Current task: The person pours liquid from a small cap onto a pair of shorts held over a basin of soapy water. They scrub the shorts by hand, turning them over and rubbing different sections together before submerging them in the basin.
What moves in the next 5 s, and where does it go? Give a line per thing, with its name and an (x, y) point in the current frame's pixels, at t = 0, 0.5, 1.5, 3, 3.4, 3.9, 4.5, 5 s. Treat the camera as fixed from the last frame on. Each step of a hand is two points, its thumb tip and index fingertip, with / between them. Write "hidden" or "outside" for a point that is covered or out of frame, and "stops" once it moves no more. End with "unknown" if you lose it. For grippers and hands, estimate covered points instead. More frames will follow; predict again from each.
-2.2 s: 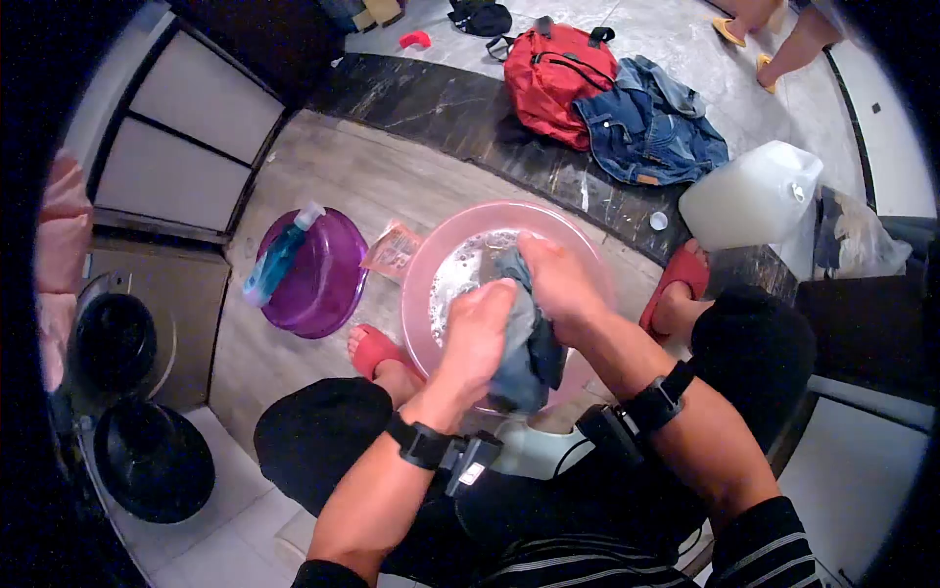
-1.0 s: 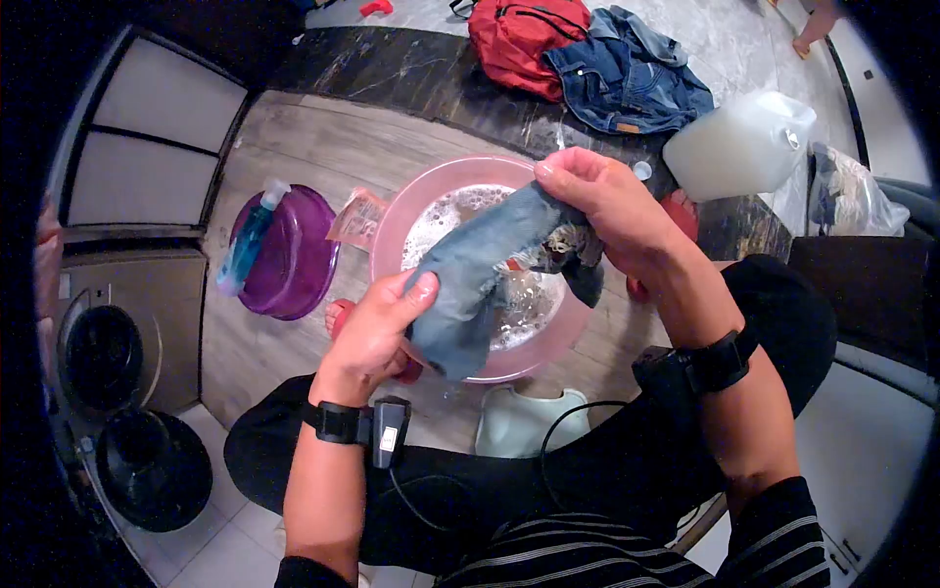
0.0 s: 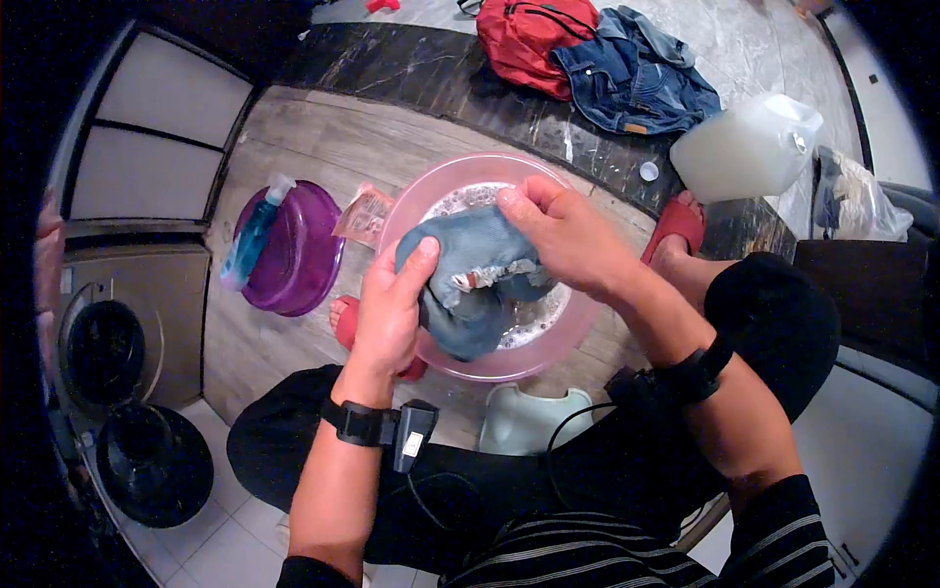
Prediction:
wet blue denim shorts: (474, 276) (492, 351) (559, 293) (501, 295) (486, 268) (482, 279) (486, 280) (471, 276)
left hand: (434, 238)/(453, 233) (440, 217)/(462, 234) (442, 221)/(471, 230) (453, 212)/(484, 214) (420, 217)/(452, 216) (421, 224)/(448, 228) (419, 216)/(443, 232) (419, 219)/(439, 227)
right hand: (501, 195)/(502, 214) (457, 221)/(455, 211) (456, 233)/(453, 225) (501, 185)/(500, 184) (505, 191)/(499, 200) (493, 232)/(507, 244) (501, 232)/(511, 236) (536, 269)/(534, 261)

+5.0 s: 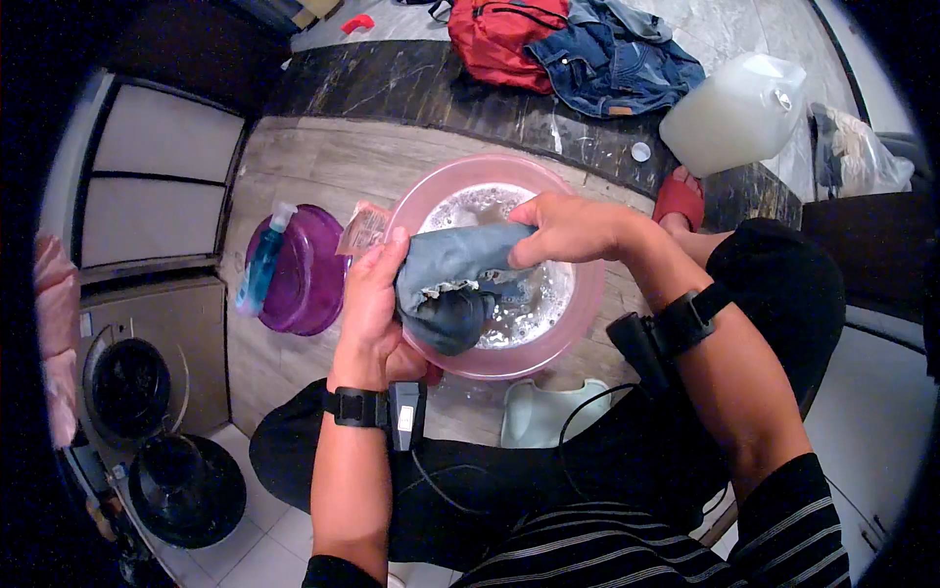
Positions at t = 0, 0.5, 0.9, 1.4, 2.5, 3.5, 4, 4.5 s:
wet blue denim shorts: (458, 279) (483, 274) (489, 281) (492, 290) (487, 280) (484, 278) (484, 274) (526, 274)
left hand: (401, 231)/(423, 236) (421, 237)/(437, 251) (459, 266)/(450, 258) (485, 311)/(459, 280) (495, 319)/(477, 328) (465, 272)/(475, 270) (465, 258)/(497, 268) (471, 266)/(494, 269)
right hand: (519, 265)/(519, 257) (503, 232)/(498, 224) (513, 240)/(522, 222) (524, 258)/(530, 250) (530, 262)/(538, 270) (517, 243)/(518, 233) (479, 283)/(490, 272) (482, 269)/(480, 264)

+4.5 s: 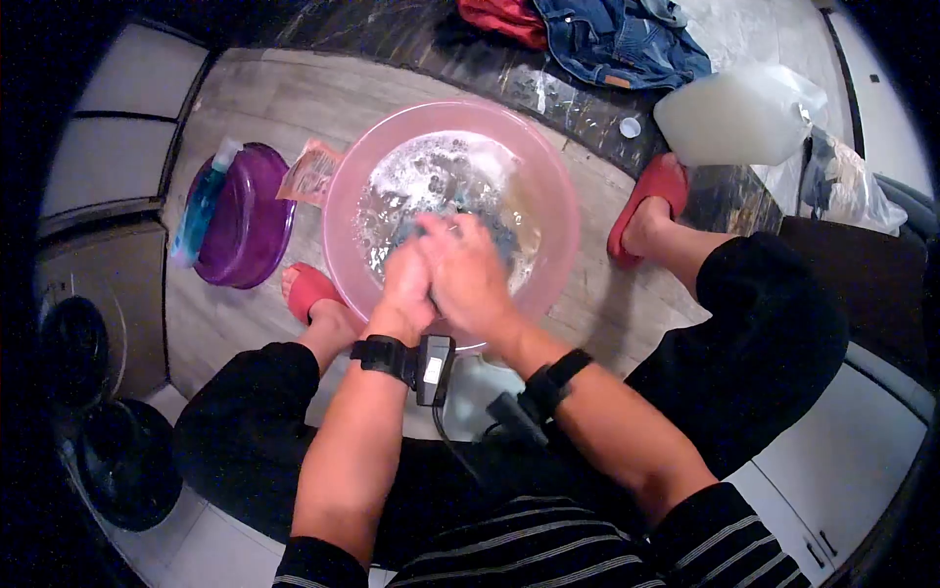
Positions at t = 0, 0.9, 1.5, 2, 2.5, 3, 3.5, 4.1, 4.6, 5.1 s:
wet blue denim shorts: (492, 238) (443, 279) (451, 266) (445, 261) (452, 260) (457, 260) (458, 273) (460, 284) (439, 271) (427, 232)
left hand: (429, 223)/(454, 229) (426, 234)/(442, 240) (413, 241)/(417, 251) (417, 258)/(401, 245) (435, 286)/(411, 238) (446, 295)/(424, 246) (449, 288)/(430, 250) (443, 286)/(421, 250) (408, 246)/(411, 254) (372, 202)/(381, 212)
right hand: (442, 228)/(440, 221) (436, 232)/(443, 229) (477, 215)/(497, 216) (485, 213)/(497, 198) (472, 284)/(470, 243) unknown

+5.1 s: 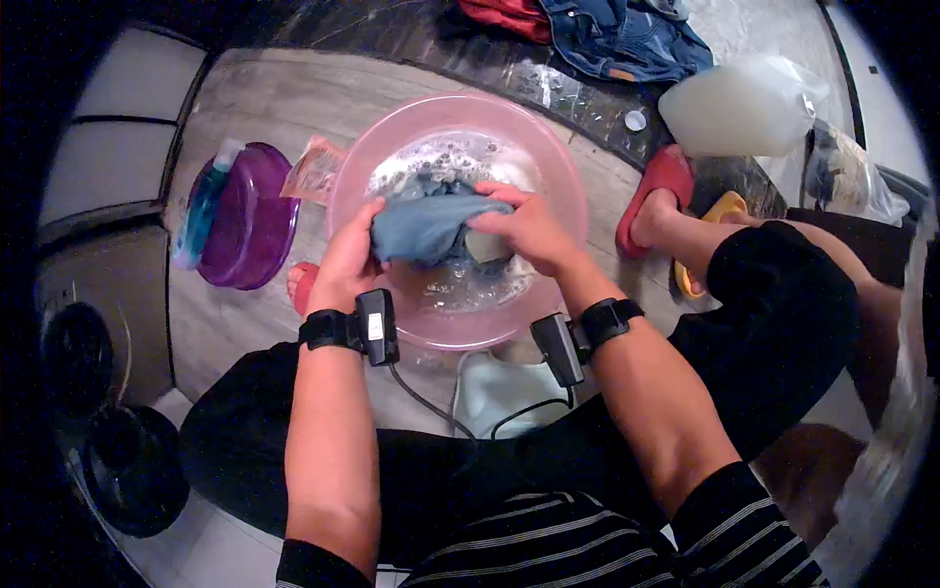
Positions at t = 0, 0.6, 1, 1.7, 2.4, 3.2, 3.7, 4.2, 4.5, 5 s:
wet blue denim shorts: (438, 228) (468, 273) (446, 237) (436, 225) (432, 180) (457, 210) (454, 201) (449, 206) (442, 191) (450, 161)
left hand: (381, 198)/(390, 208) (431, 192)/(468, 213) (412, 198)/(446, 207) (384, 195)/(417, 193) (480, 238)/(403, 196) (393, 237)/(380, 208) (365, 235)/(370, 222) (441, 277)/(405, 210) (439, 234)/(405, 195) (310, 135)/(338, 138)
right hand: (471, 223)/(474, 204) (435, 206)/(452, 189) (458, 191)/(464, 176) (474, 235)/(485, 215) (447, 138)/(426, 148) (532, 157)/(525, 160) (512, 186)/(506, 155) (470, 172)/(480, 163) (449, 127)/(456, 135) (575, 55)/(542, 65)

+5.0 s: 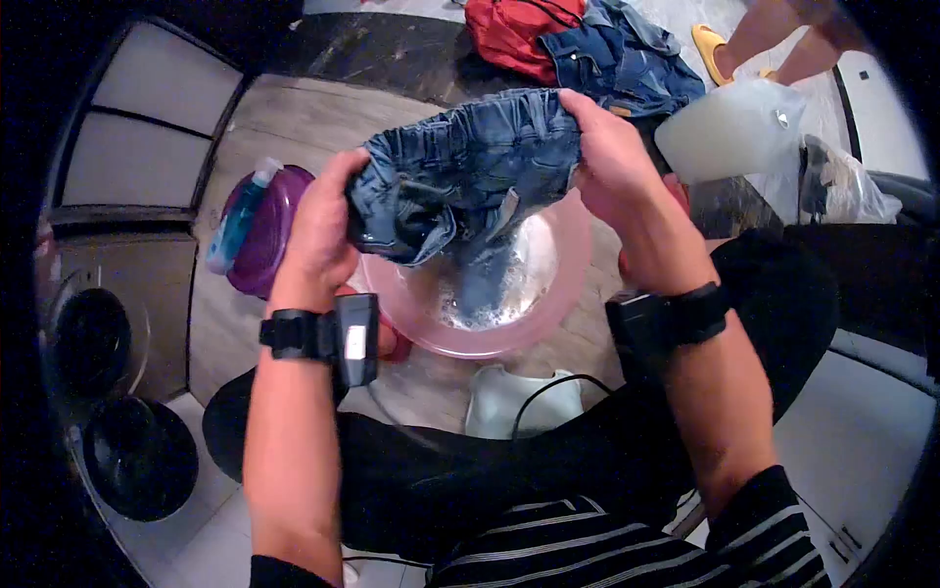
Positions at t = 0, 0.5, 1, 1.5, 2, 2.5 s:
wet blue denim shorts: (467, 179) (468, 204) (435, 173) (409, 201) (451, 174) (410, 160)
left hand: (361, 152)/(382, 157) (380, 187)/(403, 184) (417, 175)/(420, 160) (364, 165)/(377, 149) (387, 156)/(422, 152) (341, 111)/(391, 105)
right hand: (561, 95)/(537, 104) (565, 96)/(532, 133) (434, 242)/(423, 210) (415, 185)/(428, 149) (402, 153)/(434, 150) (380, 191)/(392, 122)

